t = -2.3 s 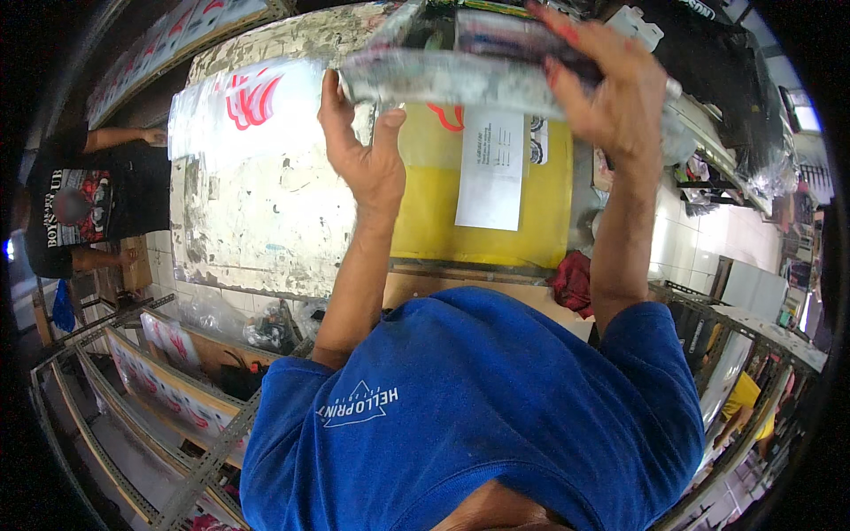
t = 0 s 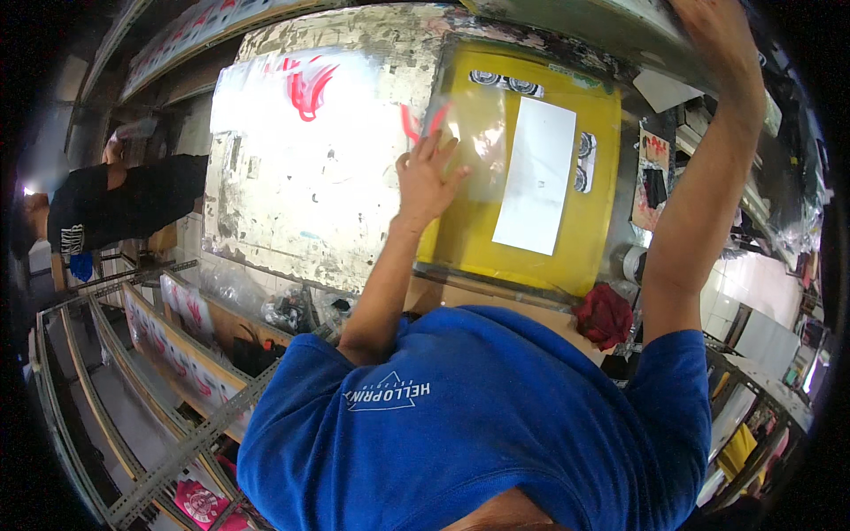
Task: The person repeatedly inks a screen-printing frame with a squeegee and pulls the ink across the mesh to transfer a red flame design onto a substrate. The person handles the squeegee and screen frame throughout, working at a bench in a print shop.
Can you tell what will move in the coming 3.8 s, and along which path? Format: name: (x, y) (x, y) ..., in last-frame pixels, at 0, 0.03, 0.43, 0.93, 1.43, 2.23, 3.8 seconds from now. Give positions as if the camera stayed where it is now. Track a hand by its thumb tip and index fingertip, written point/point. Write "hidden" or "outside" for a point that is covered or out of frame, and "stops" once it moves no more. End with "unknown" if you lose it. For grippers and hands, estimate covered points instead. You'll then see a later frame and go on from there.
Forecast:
screen-printing frame: (598, 24) (602, 26) (599, 26) (604, 32) (599, 29) (557, 107) (547, 107)
clear plastic sheet with red flame: (432, 146) (451, 153) (494, 135) (496, 133) (497, 132) hidden hidden
left hand: (466, 173)/(463, 150) (474, 178)/(470, 152) (525, 169)/(522, 136) (531, 163)/(525, 130) (534, 161)/(528, 128) (483, 179)/(423, 124) (450, 189)/(420, 162)
right hand: outside outside outside outside outside (575, 156)/(572, 115) (586, 163)/(572, 111)

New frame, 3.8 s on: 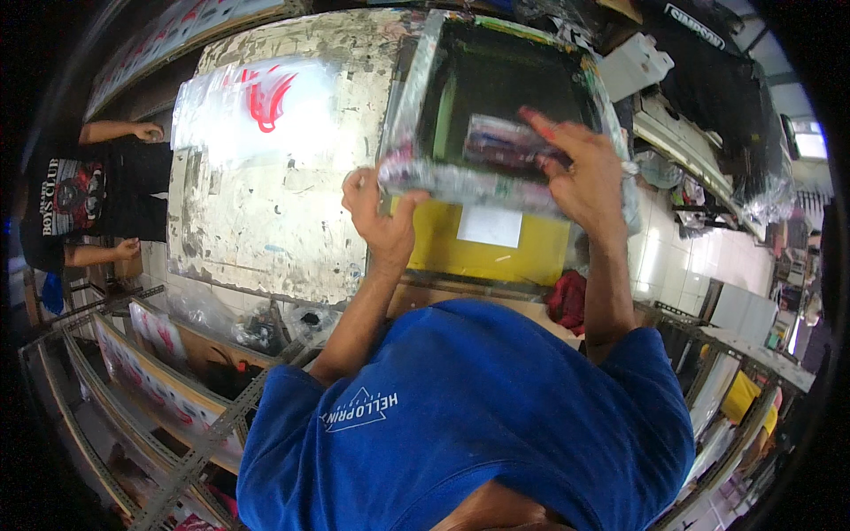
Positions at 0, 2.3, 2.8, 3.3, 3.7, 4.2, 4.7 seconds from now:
screen-printing frame: (511, 104) hidden (565, 31) (567, 41) (514, 110) (502, 129) (496, 133)
ink-stained squeegee: (515, 143) hidden hidden hidden (509, 139) (504, 152) (520, 41)
clear plastic sheet with red flame: hidden (431, 145) (464, 131) (472, 132) hidden hidden hidden
left hand: (417, 189)/(386, 163) (464, 178)/(461, 147) (492, 168)/(492, 137) (500, 157)/(497, 120) (442, 189)/(390, 140) (429, 230)/(399, 198) (428, 231)/(399, 198)

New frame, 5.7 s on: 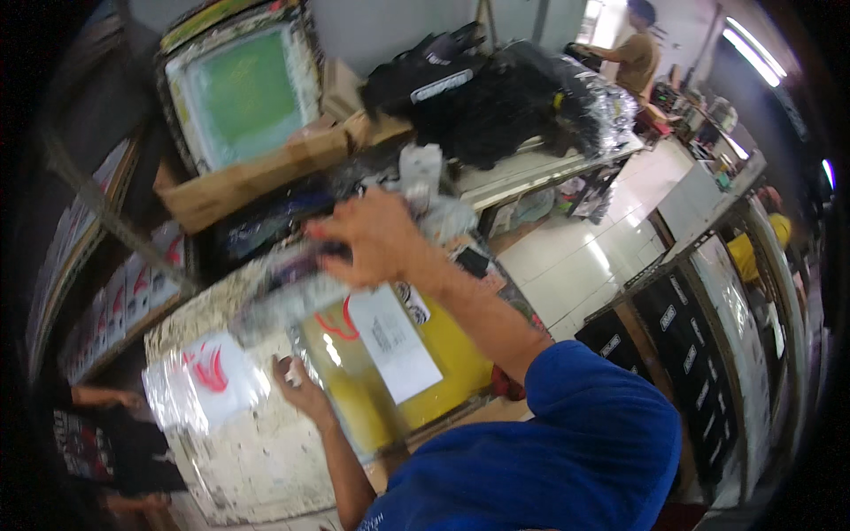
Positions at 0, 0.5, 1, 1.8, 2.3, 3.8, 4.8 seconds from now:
screen-printing frame: (345, 259) (311, 217) (325, 228) (292, 224) (294, 223) (328, 227) (369, 303)
ink-stained squeegee: (316, 263) hidden hidden hidden hidden hidden (389, 318)
clear plastic sheet with red flame: (352, 335) (325, 340) (297, 358) (186, 396) hidden hidden hidden
clear plastic sheet with red flame: hidden hidden hidden hidden (211, 386) (338, 333) hidden
left hand: (301, 362)/(277, 359) (333, 364)/(332, 366) (274, 386)/(273, 388) (266, 383)/(256, 379) (269, 381)/(265, 381) (391, 335)/(370, 314) (378, 409)/(342, 402)
right hand: (326, 266)/(313, 232) (297, 170)/(296, 145) (292, 163)/(297, 138) (301, 172)/(295, 145) (301, 165)/(302, 139) (296, 167)/(297, 145) (395, 328)/(369, 307)

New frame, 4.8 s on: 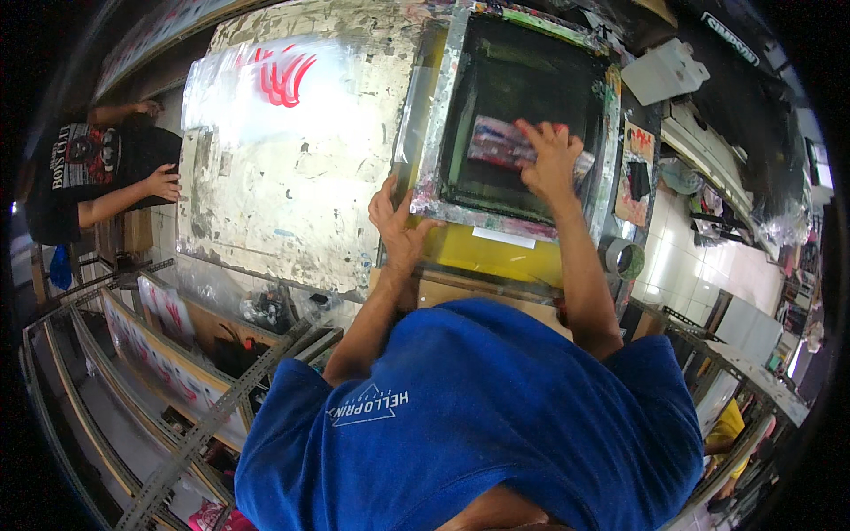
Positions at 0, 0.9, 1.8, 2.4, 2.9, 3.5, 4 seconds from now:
screen-printing frame: (521, 119) (526, 127) (626, 56) (602, 29) (594, 22) (584, 14) (599, 16)
ink-stained squeegee: (527, 149) (556, 81) hidden hidden hidden hidden hidden
clear plastic sheet with red flame: hidden hidden (486, 136) (415, 115) (248, 153) (196, 23) hidden
clear plastic sheet with red flame: hidden hidden hidden hidden hidden (398, 125) (474, 124)
left hand: (441, 221)/(413, 190) (436, 216)/(407, 185) (423, 149)/(405, 144) (330, 140)/(335, 143) (280, 131)/(263, 129) (428, 149)/(421, 134) (491, 155)/(487, 116)
right hand: (522, 162)/(518, 122) (558, 82)/(560, 51) (659, 8)/outside outside unknown

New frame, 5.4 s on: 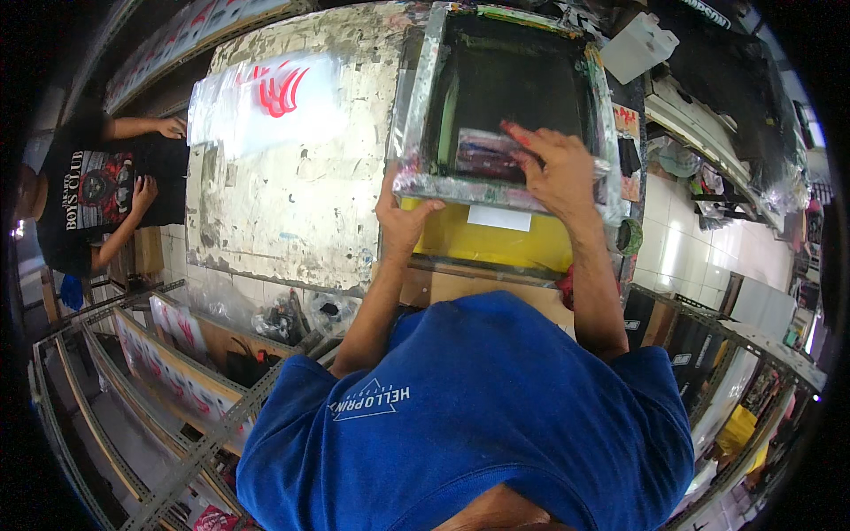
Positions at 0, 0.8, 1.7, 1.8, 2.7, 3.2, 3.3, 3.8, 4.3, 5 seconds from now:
screen-printing frame: (511, 106) (504, 122) (528, 21) (536, 14) outside outside outside outside outside (555, 11)
ink-stained squeegee: (518, 154) (525, 34) (565, 3) (564, 5) hidden hidden hidden hidden hidden hidden
clear plastic sheet with red flame: hidden hidden (477, 121) (477, 121) (341, 136) (237, 163) (237, 163) (237, 163) hidden hidden
clear plastic sheet with red flame: hidden hidden hidden hidden hidden (282, 109) (282, 109) (389, 138) (464, 122) (469, 121)
left hand: (445, 200)/(405, 162) (440, 218)/(409, 186) (407, 96)/(371, 78) (409, 97)/(377, 81) (296, 175)/(302, 175) (328, 118)/(318, 110) (330, 121)/(323, 117) (435, 156)/(426, 131) (504, 160)/(504, 128) (511, 143)/(502, 103)
right hand: (516, 160)/(511, 129) (520, 42)/(508, 18) (585, 28)/outside (595, 9)/outside outside outside outside outside outside outside

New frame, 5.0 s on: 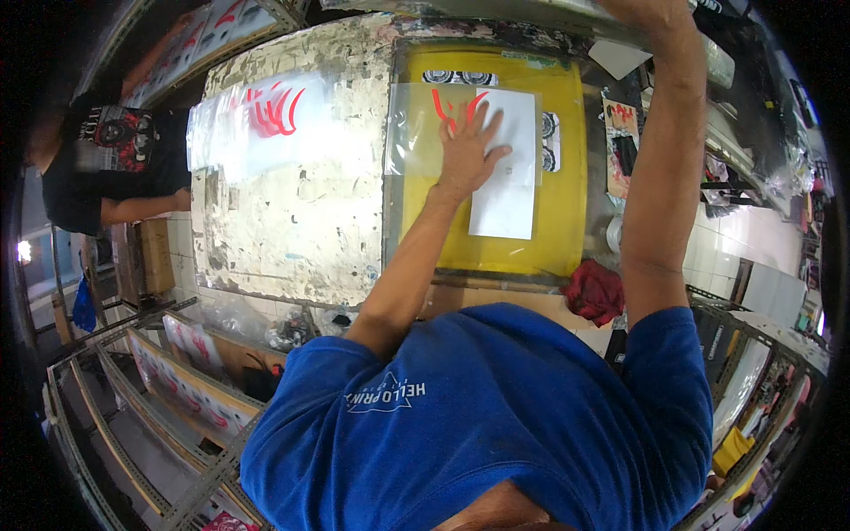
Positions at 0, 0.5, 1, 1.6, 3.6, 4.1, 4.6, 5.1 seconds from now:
screen-printing frame: (538, 13) (500, 119) (500, 125) (495, 122) hidden hidden (536, 11) (538, 10)
ink-stained squeegee: hidden (506, 163) (511, 95) (508, 28) hidden hidden hidden hidden
clear plastic sheet with red flame: (462, 131) hidden hidden hidden (301, 195) (160, 138) (160, 138) hidden
clear plastic sheet with red flame: hidden hidden hidden hidden (273, 122) (284, 132) (427, 145) hidden
left hand: (508, 150)/(495, 109) (438, 216)/(402, 184) (438, 226)/(409, 201) (431, 230)/(407, 201) (243, 240)/(239, 243) (341, 141)/(334, 140) (470, 180)/(460, 150) unknown
right hand: outside (511, 167)/(502, 135) (513, 108)/(500, 72) (517, 34)/(507, 10) unknown

